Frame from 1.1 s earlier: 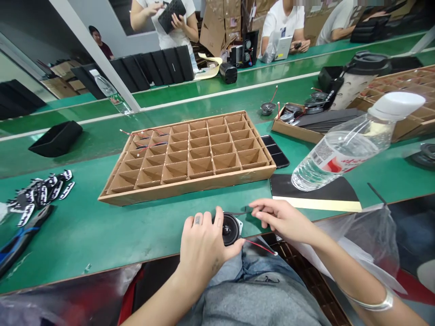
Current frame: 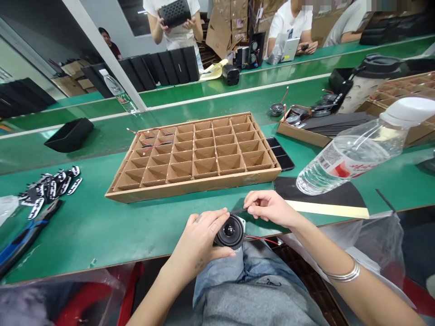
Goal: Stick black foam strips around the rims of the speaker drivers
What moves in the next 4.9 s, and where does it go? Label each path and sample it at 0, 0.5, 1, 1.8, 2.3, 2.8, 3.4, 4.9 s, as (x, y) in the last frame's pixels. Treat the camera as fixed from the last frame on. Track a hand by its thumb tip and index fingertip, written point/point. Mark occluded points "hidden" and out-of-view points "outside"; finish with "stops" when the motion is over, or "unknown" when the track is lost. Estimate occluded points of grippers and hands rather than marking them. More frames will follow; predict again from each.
black speaker driver with red wire: (230, 231) (231, 231) (232, 232) (232, 233) (231, 233) (232, 234) (231, 233) (213, 131)
black foam strip: (239, 212) (240, 214) (242, 216) (243, 220) (241, 218) (242, 223) (242, 227) hidden
left hand: (230, 255)/(229, 216) (233, 252)/(229, 215) (235, 251)/(232, 216) (238, 252)/(238, 217) (237, 252)/(234, 216) (237, 252)/(237, 217) (238, 252)/(239, 221) (215, 138)/(216, 113)
right hand: (246, 210)/(244, 209) (251, 218)/(253, 217) (250, 222)/(253, 221) (247, 227)/(249, 227) (243, 220)/(244, 222) (245, 228)/(246, 230) (246, 231)/(245, 233) unknown

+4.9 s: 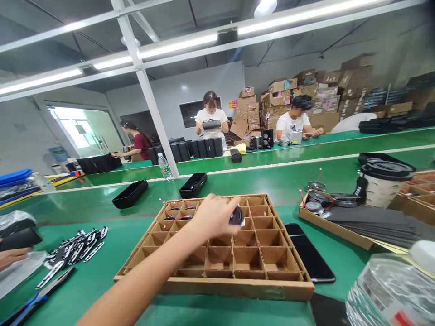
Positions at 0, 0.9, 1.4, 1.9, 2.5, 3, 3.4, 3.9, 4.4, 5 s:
black speaker driver with red wire: (235, 216) (256, 203) stops
black speaker driver with red wire: hidden hidden hidden hidden (176, 199) outside outside outside stops
black speaker driver with red wire: hidden hidden hidden hidden (184, 215) (188, 293) outside outside stops
left hand: (237, 229)/(239, 204) (220, 187)/(217, 182) (185, 218)/(183, 219) (182, 218)/(183, 213) (180, 205)/(179, 204) (173, 268)/(163, 271) (221, 320)/(208, 322) (195, 312)/(193, 317) (197, 310)/(197, 303) unknown

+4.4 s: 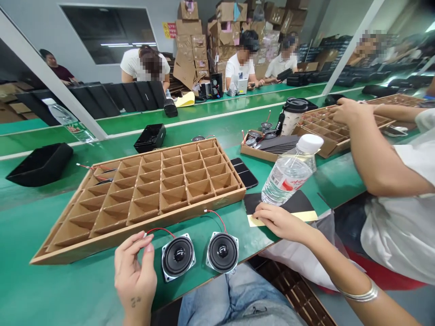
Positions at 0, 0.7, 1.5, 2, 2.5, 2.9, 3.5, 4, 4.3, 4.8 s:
black foam strip: hidden (273, 217) (269, 238) (267, 257) (254, 256) (252, 257) (252, 254) (244, 248) (251, 228) (264, 233)
right hand: (261, 216)/(253, 223) (282, 222)/(275, 215) unknown

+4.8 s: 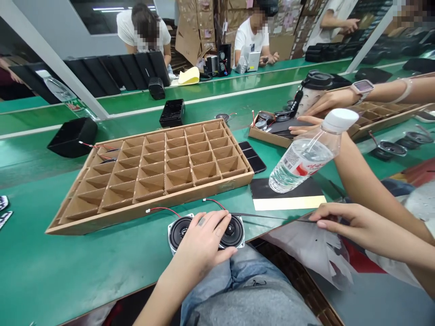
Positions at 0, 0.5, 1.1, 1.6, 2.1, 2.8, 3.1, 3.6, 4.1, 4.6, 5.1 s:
black speaker driver with red wire: (230, 232) (231, 231) (231, 231) (236, 231) (238, 233) (236, 231) (237, 230) (237, 230) (237, 229) (236, 230) (240, 224)
black foam strip: (269, 216) (276, 233) (272, 263) (272, 253) (277, 212) (269, 209) (270, 213) (273, 224) (275, 245) (265, 254) (266, 237)
left hand: (232, 246)/(231, 217) (232, 243)/(234, 216) (232, 243)/(238, 217) (242, 241)/(247, 219) (232, 259)/(243, 212) (240, 252)/(233, 214) (241, 253)/(233, 213) (241, 251)/(237, 212) (240, 252)/(241, 214) (239, 252)/(247, 216) (253, 234)/(239, 202)
right hand: (315, 224)/(308, 225) (322, 252)/(320, 262) outside (300, 307)/(305, 310) (317, 215)/(318, 215) (307, 208)/(308, 211) (308, 217)/(309, 221) (311, 237)/(315, 244) (307, 269)/(312, 276) (288, 291)/(293, 297) (284, 255)/(287, 263)

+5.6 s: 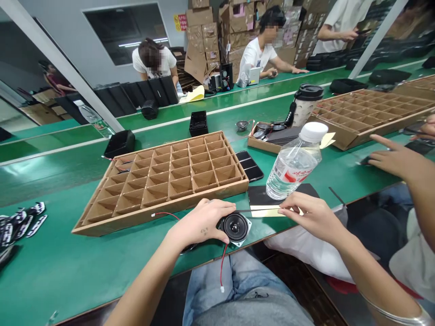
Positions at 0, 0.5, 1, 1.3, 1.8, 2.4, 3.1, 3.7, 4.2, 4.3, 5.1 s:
black foam strip: (257, 210) (255, 211) (254, 213) (256, 216) (258, 225) (255, 230) (259, 223) (256, 235) (250, 212) (247, 211) (239, 207)
left hand: (231, 245)/(238, 211) (234, 245)/(234, 217) (238, 248)/(234, 216) (238, 247)/(236, 215) (238, 247)/(240, 215) (238, 247)/(242, 216) (238, 245)/(240, 214) (238, 243)/(247, 217) (247, 239)/(232, 204) (244, 241)/(231, 201) (230, 242)/(231, 213)
right hand: (281, 209)/(281, 212) (277, 210)/(278, 214) (275, 214)/(276, 217) (276, 221)/(278, 224) (277, 236)/(278, 240) (271, 245)/(272, 249) (278, 230)/(277, 233) (266, 252)/(267, 257) (268, 220)/(261, 218) (266, 213)/(259, 210) (248, 200)/(249, 204)

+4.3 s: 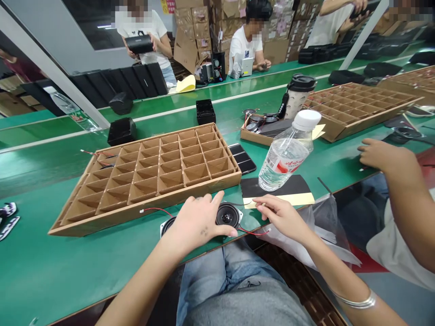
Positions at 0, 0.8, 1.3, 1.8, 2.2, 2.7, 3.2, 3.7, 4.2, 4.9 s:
black speaker driver with red wire: (227, 217) (225, 219) (225, 219) (225, 220) (226, 222) (227, 224) (226, 226) (223, 224) (209, 210) (208, 211)
black foam strip: (240, 204) (232, 200) (233, 204) (233, 207) (234, 209) (233, 211) (233, 215) hidden hidden hidden
left hand: (237, 233)/(224, 194) (224, 235)/(224, 206) (225, 235)/(225, 205) (225, 238)/(227, 205) (229, 239)/(227, 206) (231, 240)/(230, 207) (231, 239)/(229, 209) (225, 239)/(229, 210) (209, 229)/(206, 191) (175, 242)/(172, 215)
right hand: (259, 205)/(252, 202) (241, 193)/(242, 197) (244, 202)/(244, 208) (242, 207)/(242, 213) (240, 209)/(239, 215) (237, 210)/(236, 216) (240, 217)/(233, 219) (257, 193)/(246, 191) (243, 194)/(241, 195) (242, 195)/(238, 195)

